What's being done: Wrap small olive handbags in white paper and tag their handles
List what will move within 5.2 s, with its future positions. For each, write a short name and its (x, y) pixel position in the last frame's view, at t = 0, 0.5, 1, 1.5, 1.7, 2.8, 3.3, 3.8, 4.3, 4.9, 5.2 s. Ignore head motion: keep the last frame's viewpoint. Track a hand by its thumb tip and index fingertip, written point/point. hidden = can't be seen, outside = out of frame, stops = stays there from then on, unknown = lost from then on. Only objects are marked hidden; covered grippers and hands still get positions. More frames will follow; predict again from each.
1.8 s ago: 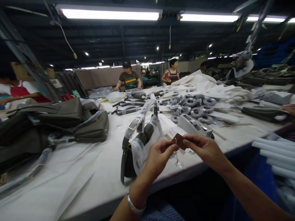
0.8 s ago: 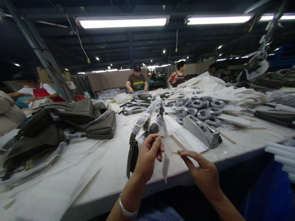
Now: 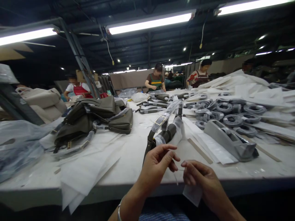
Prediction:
olive handbag with wrapped handle: (165, 136) (165, 136) (162, 146) (163, 144) (164, 143) (162, 149) (164, 148) (160, 146) (160, 146) (156, 150) (156, 151)
yellow rubber band: hidden hidden hidden hidden hidden hidden hidden (139, 127) (131, 156) stops
left hand: (175, 151)/(177, 149) (153, 131)/(151, 135) (154, 144)/(152, 140) (153, 144)/(154, 142) (154, 145)/(158, 144) (152, 146)/(154, 146) (155, 148)/(155, 147) (145, 125)/(139, 128) (135, 139)/(136, 134) (161, 138)/(162, 136) (159, 137)/(158, 136)
right hand: (187, 164)/(181, 166) (165, 136)/(163, 139) (169, 142)/(166, 146) (163, 152)/(159, 141) (163, 154)/(160, 143) unknown

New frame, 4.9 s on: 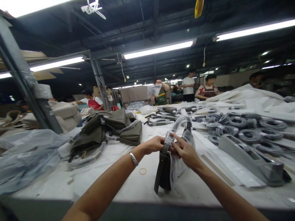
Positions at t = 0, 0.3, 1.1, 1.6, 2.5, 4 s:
brown and white hang tags on string: hidden hidden (178, 151) (172, 148) (155, 149) (177, 180)
left hand: (175, 151)/(175, 149) (173, 150)/(171, 149) (162, 146)/(161, 137) (170, 152)/(165, 134) (154, 147)/(147, 136) unknown
right hand: (172, 142)/(171, 133) (171, 143)/(170, 133) (182, 151)/(182, 149) (168, 151)/(169, 125) (170, 156)/(168, 143) (174, 155)/(172, 156)

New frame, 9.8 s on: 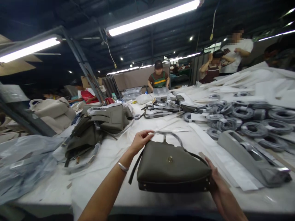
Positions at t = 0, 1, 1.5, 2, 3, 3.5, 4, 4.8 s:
olive handbag with wrapped handle: (173, 167) (168, 169) stops
white wrapping paper sheet: hidden hidden hidden (139, 138) (140, 136) (151, 139) (169, 187) (166, 174)
left hand: (151, 133)/(150, 131) (162, 190)/(172, 179) (172, 200)/(171, 172) (157, 194)/(165, 179) (171, 192)/(174, 182) unknown
right hand: (214, 168)/(205, 158) (193, 187)/(174, 174) (184, 195)/(173, 170) (182, 193)/(170, 172) (140, 138)/(140, 133) (168, 137)/(170, 141) (177, 213)/(159, 175) (187, 175)/(176, 172)

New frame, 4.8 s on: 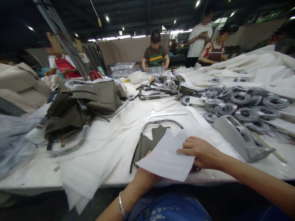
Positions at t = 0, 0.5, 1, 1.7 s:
white wrapping paper sheet: (168, 157) (167, 148) (166, 157) (164, 153)
left hand: (163, 170)/(168, 158) (169, 179)/(177, 165) (169, 179)/(172, 161) (168, 180)/(171, 167)
right hand: (187, 157)/(176, 154) (182, 163)/(173, 151) (174, 165)/(165, 155) (167, 161)/(159, 149)

